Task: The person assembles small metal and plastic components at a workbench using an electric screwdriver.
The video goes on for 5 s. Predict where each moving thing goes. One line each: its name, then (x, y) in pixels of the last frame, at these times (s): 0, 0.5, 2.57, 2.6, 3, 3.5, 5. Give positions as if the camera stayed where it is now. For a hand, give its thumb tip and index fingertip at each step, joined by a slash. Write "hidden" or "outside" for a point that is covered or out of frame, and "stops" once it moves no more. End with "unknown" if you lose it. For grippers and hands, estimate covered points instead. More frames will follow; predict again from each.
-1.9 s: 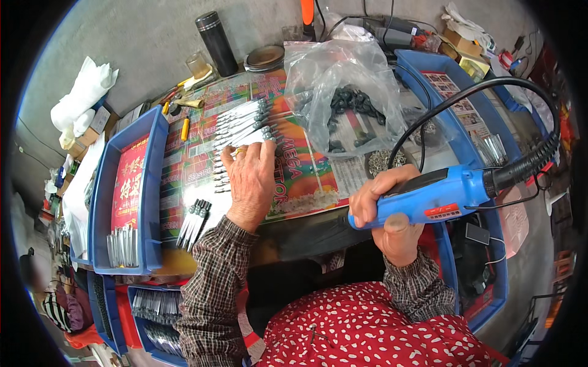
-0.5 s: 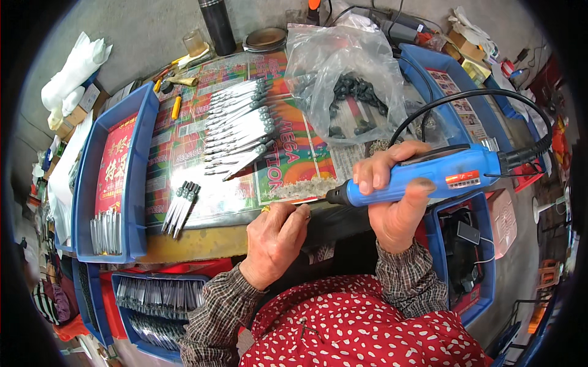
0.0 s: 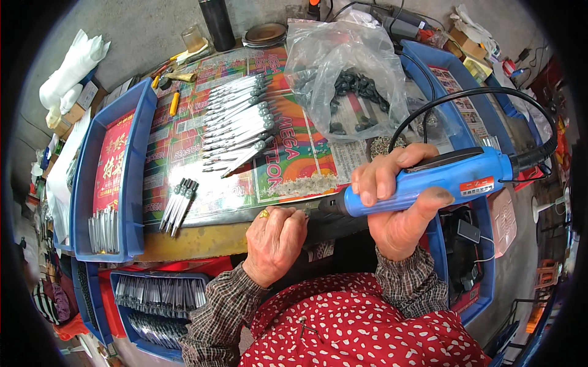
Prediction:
blue electric screwdriver: (430, 184) (428, 188) (434, 184) (434, 184) (439, 191) (443, 220) (386, 268)
metal rod part with dark plastic head: (306, 216) hidden hidden hidden hidden (289, 238) (302, 246)
left hand: (299, 219)/(301, 213) (297, 218)/(300, 202) (300, 219)/(306, 207) (301, 218)/(306, 208) (299, 219)/(304, 208) (293, 241)/(290, 232) (301, 247)/(303, 249)
right hand: (444, 206)/(405, 155) (453, 211)/(399, 160) (441, 198)/(407, 155) (441, 198)/(407, 155) (452, 206)/(412, 160) (472, 252)/(415, 188) (392, 321)/(349, 243)

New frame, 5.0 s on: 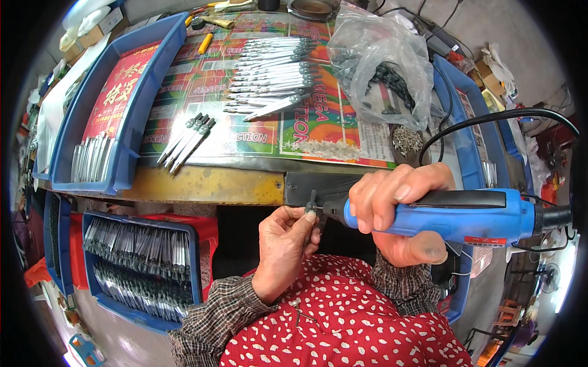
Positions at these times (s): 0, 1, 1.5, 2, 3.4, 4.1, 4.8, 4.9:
blue electric screwdriver: (443, 216) (431, 207) (428, 221) (417, 219) (456, 194) (455, 185) (463, 174) (462, 172)
metal rod part with dark plastic head: (312, 211) (315, 210) (313, 209) (315, 208) (194, 144) stops
left hand: (312, 212)/(312, 215) (315, 212)/(316, 216) (314, 212)/(312, 214) (315, 212)/(313, 215) (191, 148)/(190, 139) (264, 116)/(264, 103) (282, 106)/(285, 93) (278, 105)/(281, 92)
right hand: (443, 272)/(407, 191) (417, 279)/(381, 186) (400, 286)/(377, 195) (388, 285)/(358, 194) (433, 233)/(409, 170) (416, 205)/(416, 162) (442, 188)/(430, 150) (441, 184)/(432, 147)

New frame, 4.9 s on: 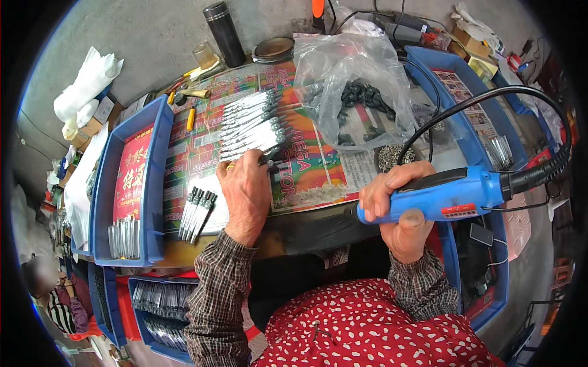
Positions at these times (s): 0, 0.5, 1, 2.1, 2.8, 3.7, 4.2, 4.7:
blue electric screwdriver: (432, 196) (410, 178) (419, 181) (425, 193) (403, 149) (419, 181) (418, 190) (416, 189)
metal rod part with dark plastic head: (266, 164) (265, 186) (311, 218) hidden hidden hidden (316, 224) hidden
left hand: (262, 167)/(260, 155) (270, 194)/(261, 183) (304, 224)/(307, 212) (309, 227)/(316, 215) (308, 233)/(314, 220) (308, 235)/(316, 223) (310, 229)/(310, 224) (310, 227)/(312, 216)
right hand: (400, 223)/(397, 176) (379, 186)/(381, 157) (407, 193)/(395, 157) (432, 216)/(401, 165) (369, 151)/(380, 127) (416, 195)/(398, 156) (432, 215)/(397, 163) (442, 213)/(393, 166)

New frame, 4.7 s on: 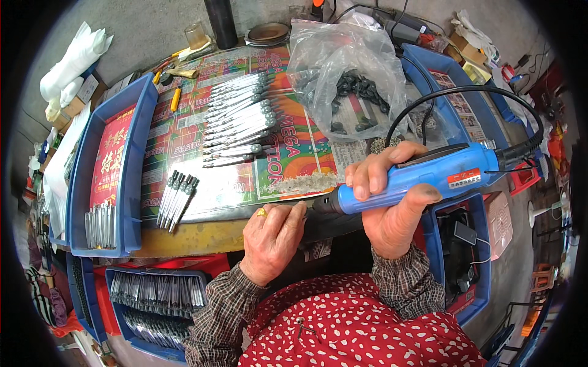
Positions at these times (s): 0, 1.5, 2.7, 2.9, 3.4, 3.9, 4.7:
blue electric screwdriver: (419, 179) (426, 179) (418, 224) (413, 232) (395, 251) (383, 253) (370, 250)
metal rod part with dark plastic head: hidden hidden (280, 245) (280, 251) (296, 245) (300, 242) (300, 241)
left hand: (297, 217)/(301, 205) (296, 219)/(303, 206) (283, 250)/(283, 241) (282, 255)/(282, 249) (298, 250)/(300, 249) (301, 246)/(303, 249) (303, 246)/(304, 248)
right hand: (447, 204)/(394, 154) (439, 199)/(402, 152) (435, 283)/(384, 201) (427, 291)/(374, 216) (379, 314)/(357, 235) (396, 316)/(346, 237) (349, 310)/(313, 237)

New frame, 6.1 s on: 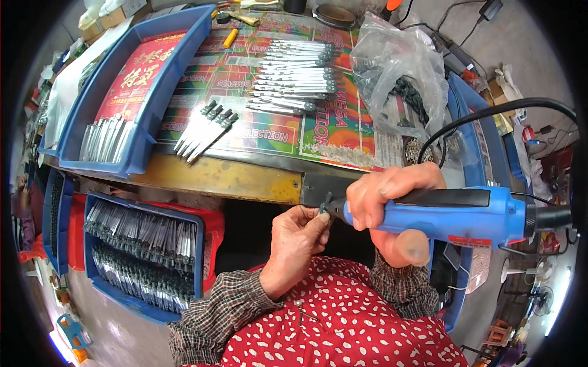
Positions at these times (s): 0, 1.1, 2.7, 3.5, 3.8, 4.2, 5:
blue electric screwdriver: (437, 215) (451, 197) (446, 186) (444, 190) (445, 191) (449, 191) (447, 187)
metal rod part with dark plastic head: (325, 208) (218, 135) hidden hidden hidden hidden hidden
bunch of dark-capped metal rod parts: (200, 129) (200, 129) (210, 136) (201, 136) (222, 113) (200, 104) (166, 202)
left hand: (327, 213)/(327, 219) (217, 134)/(197, 113) (245, 131)/(229, 119) (228, 130)/(224, 124) (233, 118)/(222, 106) (217, 105)/(205, 94) (191, 205)/(185, 188)
right hand: (408, 273)/(390, 189) (445, 217)/(427, 171) (456, 183)/(434, 158) (451, 190)/(433, 160) (450, 195)/(431, 164) (443, 193)/(429, 166) (455, 183)/(434, 161)

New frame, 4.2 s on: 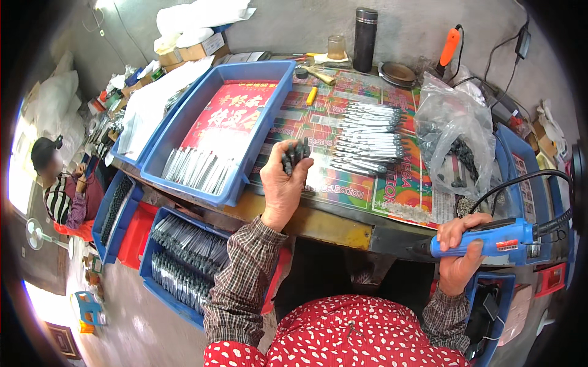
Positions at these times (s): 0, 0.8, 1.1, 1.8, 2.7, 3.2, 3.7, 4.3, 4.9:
blue electric screwdriver: (483, 241) (485, 238) (483, 232) (481, 230) (479, 231) (477, 231) (480, 232) (478, 236) (485, 248)
bunch of dark-capped metal rod parts: (295, 157) (266, 227) (175, 259) (164, 270) (162, 265) hidden hidden hidden hidden
left hand: (306, 158)/(296, 147) (277, 237)/(274, 223) (184, 265)/(180, 255) (173, 279)/(165, 267) (163, 268)/(163, 259) (156, 266)/(153, 261) (164, 271)/(157, 260) (171, 264)/(163, 251) (317, 201)/(326, 189)
right hand: (478, 243)/(471, 221) (491, 234)/(476, 216) (489, 227)/(477, 210) (487, 221)/(478, 207) (484, 221)/(478, 206) (484, 221)/(476, 207) (485, 222)/(478, 209) (473, 235)/(467, 211) (474, 248)/(467, 229)

